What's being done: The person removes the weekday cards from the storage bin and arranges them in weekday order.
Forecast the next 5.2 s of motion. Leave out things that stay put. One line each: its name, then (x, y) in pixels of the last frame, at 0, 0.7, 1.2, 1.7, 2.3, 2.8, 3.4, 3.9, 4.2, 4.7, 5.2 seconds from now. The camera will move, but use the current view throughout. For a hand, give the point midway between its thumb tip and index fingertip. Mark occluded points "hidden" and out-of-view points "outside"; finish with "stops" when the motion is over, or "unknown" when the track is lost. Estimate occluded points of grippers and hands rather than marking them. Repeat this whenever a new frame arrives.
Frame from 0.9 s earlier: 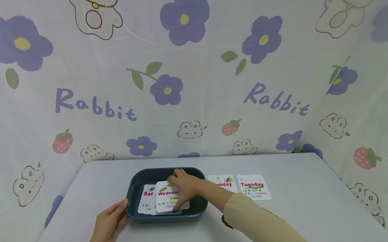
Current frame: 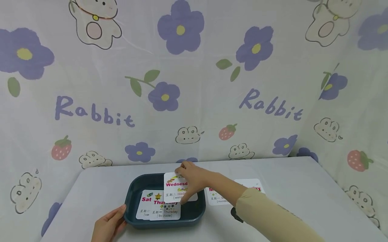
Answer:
Wednesday card: (181, 187) (192, 184) (212, 180) (237, 179) (255, 183) (261, 185) (276, 185) (284, 185) (285, 185) (285, 190) (282, 190)
right hand: (182, 181) (193, 177) (210, 176) (234, 175) (250, 179) (255, 181) (269, 180) (275, 181) (276, 182) (276, 186) (274, 186)

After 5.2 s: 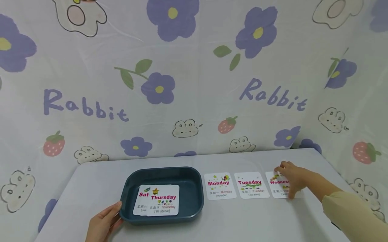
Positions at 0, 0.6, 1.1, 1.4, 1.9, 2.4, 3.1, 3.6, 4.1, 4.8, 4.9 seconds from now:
right hand: (275, 180) (275, 180) (272, 172) (271, 168) (248, 168) (209, 167) (191, 164) (181, 172) (170, 183) (169, 190) (169, 191)

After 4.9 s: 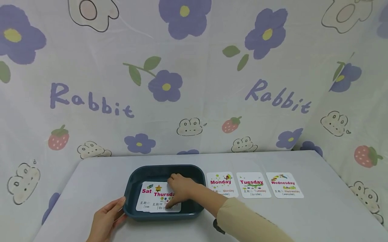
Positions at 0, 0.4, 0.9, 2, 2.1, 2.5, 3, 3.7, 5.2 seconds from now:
Thursday card: (166, 197) (166, 197) (165, 197) (166, 198) (165, 198) (165, 198) (166, 191) (169, 184) (227, 182)
right hand: (172, 188) (172, 190) (172, 190) (171, 191) (170, 190) (170, 189) (170, 184) (172, 177) (225, 176)

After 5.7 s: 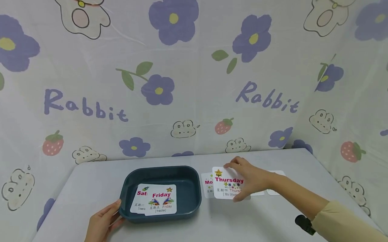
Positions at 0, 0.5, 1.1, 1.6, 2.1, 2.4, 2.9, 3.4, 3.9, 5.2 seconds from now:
Thursday card: (231, 183) (229, 197) (226, 209) (226, 216) (226, 219) (225, 220) stops
right hand: (228, 178) (225, 190) (223, 200) (223, 207) (222, 209) (221, 210) (222, 210) (222, 211) (222, 210) (215, 191)

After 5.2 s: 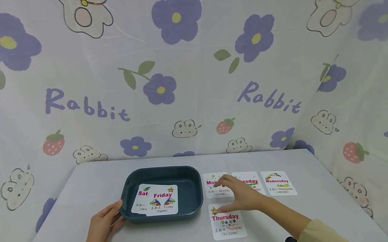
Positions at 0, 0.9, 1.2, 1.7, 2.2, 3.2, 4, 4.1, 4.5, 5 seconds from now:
Friday card: (162, 200) (162, 200) (162, 200) (162, 200) (162, 200) (162, 200) (163, 200) (164, 200) (165, 198) (161, 191)
right hand: (216, 191) (180, 186) (174, 187) (168, 189) (167, 191) (167, 193) (167, 192) (167, 192) (168, 191) (164, 184)

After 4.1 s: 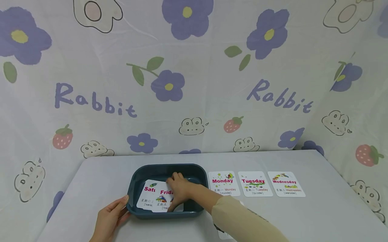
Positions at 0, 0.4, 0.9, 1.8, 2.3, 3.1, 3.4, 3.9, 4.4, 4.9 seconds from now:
Friday card: (169, 197) (170, 196) (167, 188) (170, 185) (176, 183) (208, 178) (219, 177) (238, 178) (255, 178) (262, 184)
right hand: (173, 189) (173, 188) (170, 181) (173, 178) (179, 176) (207, 173) (217, 172) (234, 173) (250, 174) (257, 180)

